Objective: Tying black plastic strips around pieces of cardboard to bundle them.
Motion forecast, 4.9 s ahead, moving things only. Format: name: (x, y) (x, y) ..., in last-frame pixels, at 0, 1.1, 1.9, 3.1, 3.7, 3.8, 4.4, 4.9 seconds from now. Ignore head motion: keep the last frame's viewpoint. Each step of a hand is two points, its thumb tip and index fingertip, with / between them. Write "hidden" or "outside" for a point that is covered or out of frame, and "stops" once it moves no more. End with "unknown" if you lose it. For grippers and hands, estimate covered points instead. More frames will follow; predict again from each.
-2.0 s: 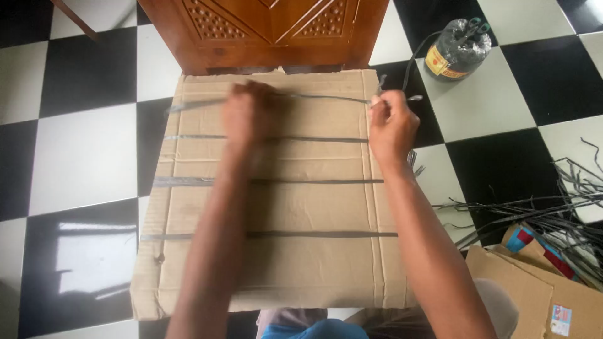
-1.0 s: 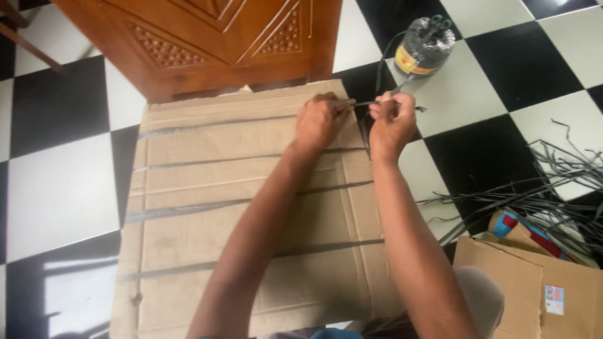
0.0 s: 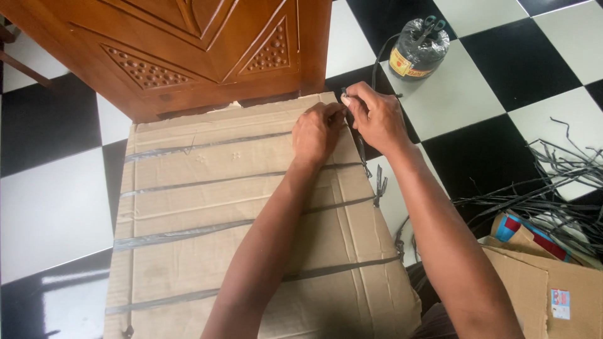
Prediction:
left hand: (341, 115)/(342, 112) (343, 114)/(343, 110) (349, 125)/(349, 95) (338, 126)/(335, 123) (330, 127)/(325, 124) (328, 125)/(325, 123) (343, 131)/(339, 116) (345, 127)/(339, 124)
right hand: (344, 98)/(344, 99) (352, 102)/(367, 103) (357, 105)/(356, 115) (357, 110)/(357, 127) (356, 132)/(356, 137) (355, 134)/(351, 136) (351, 133)/(350, 137) (354, 129)/(354, 135)

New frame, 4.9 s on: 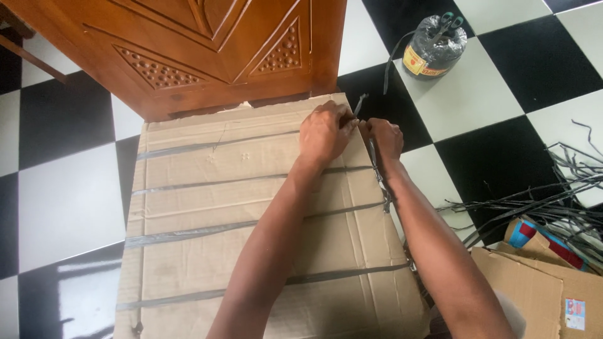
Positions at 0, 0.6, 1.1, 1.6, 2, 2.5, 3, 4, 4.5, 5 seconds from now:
black plastic strip: (256, 137) (255, 138) (252, 139) (252, 138) (251, 138) (254, 137) (254, 136) (253, 137) (237, 148) (237, 148)
left hand: (356, 124)/(350, 120) (355, 123)/(352, 118) (357, 122)/(356, 116) (356, 124)/(354, 120) (354, 125)/(354, 120) (355, 127)/(356, 121) (353, 123)/(355, 119) (358, 117)/(358, 113) (368, 109)/(357, 120) (376, 111)/(365, 110)
right hand: (365, 127)/(364, 132) (362, 128)/(357, 127) (363, 126)/(361, 128) (368, 119)/(371, 119) (358, 127)/(359, 124) (366, 120)/(361, 125) (363, 124)/(360, 127) (384, 151)/(382, 145) (412, 215)/(401, 205) (421, 300)/(422, 277)

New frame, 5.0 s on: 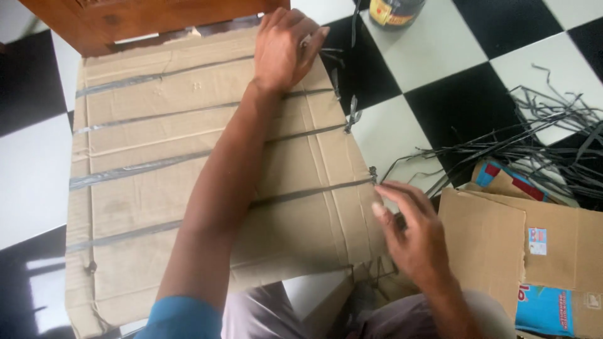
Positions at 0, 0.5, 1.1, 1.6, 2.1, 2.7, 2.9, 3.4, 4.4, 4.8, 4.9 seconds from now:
black plastic strip: hidden hidden hidden hidden hidden hidden hidden (352, 221) (349, 229) (331, 234) (327, 238)
left hand: (325, 27)/(316, 32) (301, 144)/(290, 145) (228, 253)/(224, 231) (235, 235)/(238, 226) (236, 234)/(239, 229) (331, 282)/(324, 275) (350, 272)/(349, 266) (321, 272)/(323, 260) (321, 257)/(320, 244) (323, 231)/(324, 230) (310, 234)/(319, 228)
right hand: (378, 209)/(380, 189) (369, 216)/(381, 191) (306, 237)/(301, 203) (324, 206)/(320, 193) (327, 211)/(326, 193) (351, 224)/(374, 187) (381, 203)/(383, 190) (355, 238)/(353, 226) (356, 225)/(353, 222) (329, 237)/(321, 230) (324, 244)/(321, 238)

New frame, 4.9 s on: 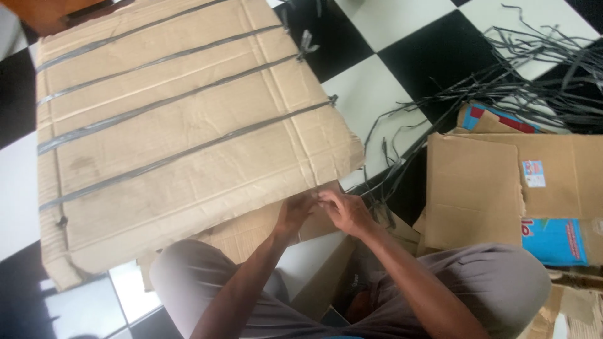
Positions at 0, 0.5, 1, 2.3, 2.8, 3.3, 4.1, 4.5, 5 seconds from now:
black plastic strip: (325, 198) (289, 207) (308, 183) (165, 173) (170, 171) (178, 172) (166, 179) (161, 181) (165, 178)
left hand: (309, 195)/(317, 192) (252, 217)/(253, 217) (98, 259)/(105, 251) (171, 169)/(175, 160) (216, 149)/(221, 141) (278, 138)/(283, 133) (284, 139)/(287, 135) (278, 135)/(277, 134) (289, 140)/(289, 137)
right hand: (323, 202)/(319, 197) (325, 198)/(324, 192) (401, 142)/(386, 131) (355, 146)/(354, 136) (351, 128)/(343, 128) (350, 110)/(340, 109) (297, 127)/(295, 122) (297, 133)/(300, 133) (306, 121)/(305, 136)

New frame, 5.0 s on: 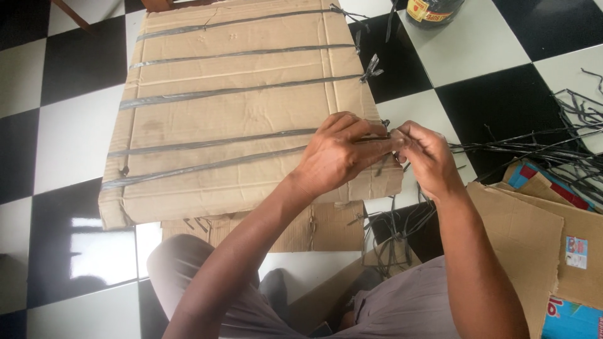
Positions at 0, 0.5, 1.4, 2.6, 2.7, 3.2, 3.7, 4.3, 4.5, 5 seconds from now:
black plastic strip: (258, 156) (257, 165) (254, 165) (249, 167) stops
left hand: (384, 149)/(385, 147) (383, 147)/(380, 143) (381, 154)/(386, 148) (389, 149)/(388, 131) (389, 148)/(387, 133) (389, 146)/(389, 143) (385, 153)/(385, 146) (384, 152)/(389, 144) (386, 158)/(386, 150) (382, 152)/(381, 150)
right hand: (399, 136)/(391, 150) (401, 130)/(403, 138) (396, 147)/(393, 141) (403, 148)/(394, 161) (402, 148)/(397, 151) (402, 147)/(398, 151) (401, 145)/(398, 144) (402, 150)/(394, 157) (403, 147)/(395, 157) (406, 155)/(399, 165)

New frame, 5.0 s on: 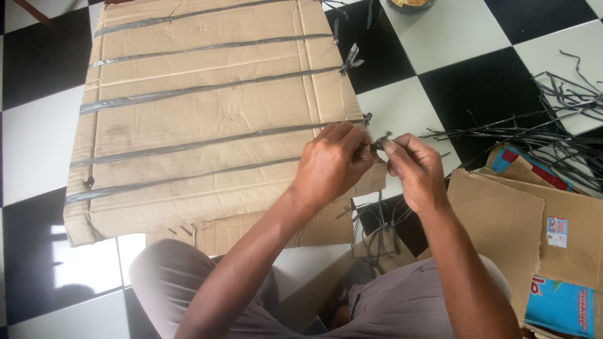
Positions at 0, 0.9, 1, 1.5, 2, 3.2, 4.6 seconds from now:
black plastic strip: (223, 169) (220, 169) (220, 169) (225, 170) (224, 166) (235, 164) (258, 176)
left hand: (363, 147)/(362, 145) (366, 158)/(370, 143) (367, 158)/(370, 143) (371, 158)/(375, 144) (370, 155)/(373, 144) (254, 205)/(248, 195) (108, 137)/(121, 160)
right hand: (388, 148)/(382, 158) (369, 152)/(367, 145) (362, 155)/(362, 147) (370, 167)/(362, 156) (372, 159)/(360, 158) (382, 153)/(387, 146) (301, 200)/(318, 159)

